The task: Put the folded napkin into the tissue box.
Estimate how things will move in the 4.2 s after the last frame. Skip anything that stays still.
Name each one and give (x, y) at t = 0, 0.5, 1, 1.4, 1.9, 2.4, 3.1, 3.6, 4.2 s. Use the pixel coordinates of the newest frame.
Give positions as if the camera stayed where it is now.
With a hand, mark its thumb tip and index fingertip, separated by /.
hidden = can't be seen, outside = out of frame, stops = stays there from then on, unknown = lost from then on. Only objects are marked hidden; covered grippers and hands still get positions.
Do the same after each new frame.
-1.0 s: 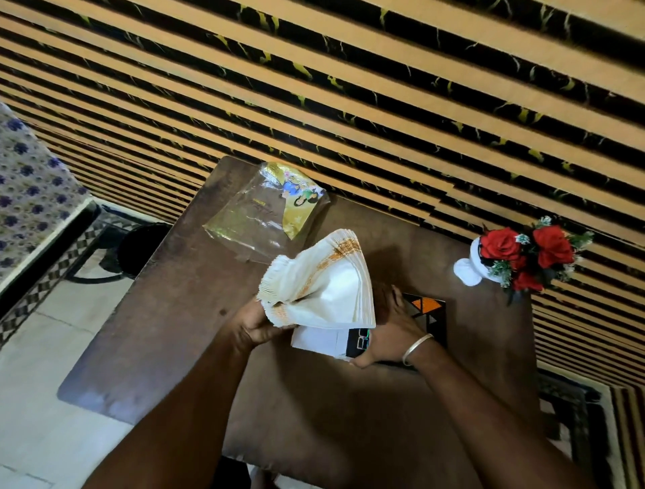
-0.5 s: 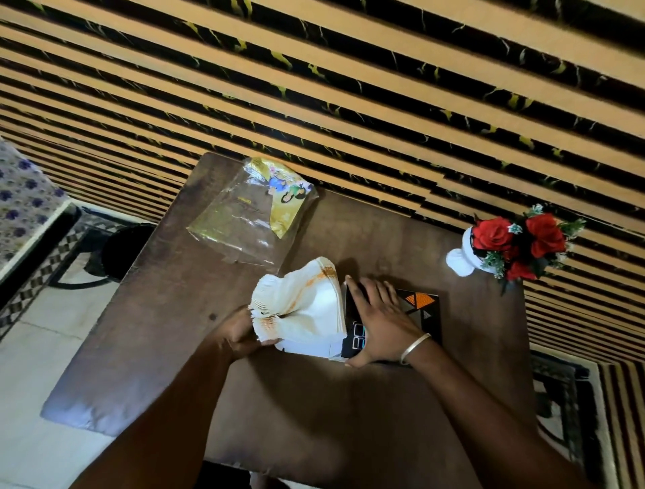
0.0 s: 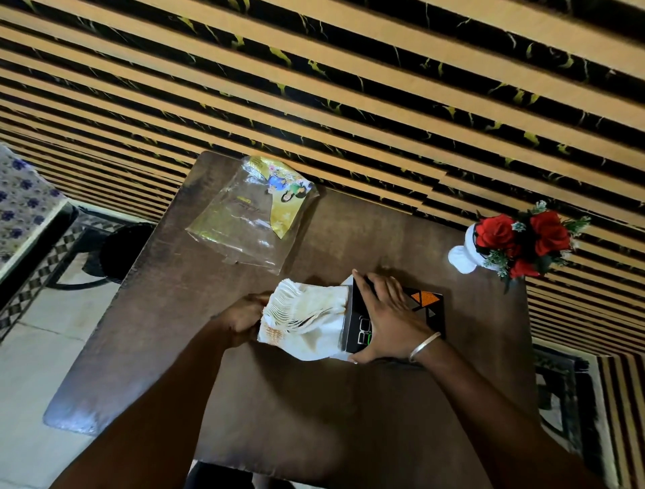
black and orange tissue box: (391, 323) (386, 321) (371, 324) stops
left hand: (274, 318)/(290, 311) (297, 313)/(303, 312) (336, 322)/(347, 319) (334, 312)/(340, 300) (305, 356)/(326, 332) (318, 363)/(319, 309) (280, 327)/(261, 296) (269, 330)/(271, 316) (308, 322)/(304, 317)
right hand: (347, 360)/(358, 269) (340, 361)/(349, 270) (324, 366)/(330, 274) (319, 365)/(328, 275) (319, 366)/(329, 274) (319, 365)/(330, 273) (303, 371)/(306, 277) (311, 346)/(311, 291) (411, 312)/(426, 300)

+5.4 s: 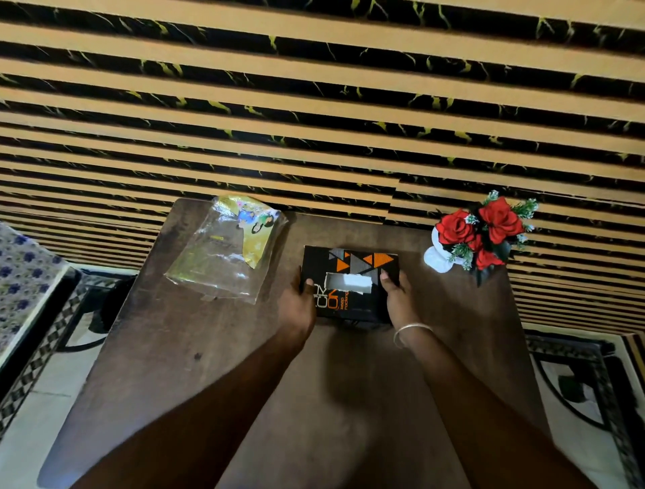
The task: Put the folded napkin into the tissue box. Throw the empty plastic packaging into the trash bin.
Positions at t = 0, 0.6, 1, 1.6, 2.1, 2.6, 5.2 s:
black and orange tissue box: (350, 285) (343, 229) (343, 227) (342, 229) (342, 229) (342, 229) hidden
clear and yellow plastic packaging: (229, 247) (229, 247) (229, 247) (232, 247) (242, 259) (233, 277) (133, 293)
left hand: (311, 278)/(311, 269) (309, 220)/(310, 214) (306, 218)/(307, 208) (217, 249)/(186, 207) (224, 255)/(224, 219) (221, 283)/(218, 286) (112, 305)/(117, 292)
right hand: (383, 274)/(394, 269) (369, 227)/(373, 219) (365, 222)/(375, 213) (257, 250)/(255, 207) (258, 259)/(249, 222) (240, 284)/(235, 267) (121, 299)/(128, 293)

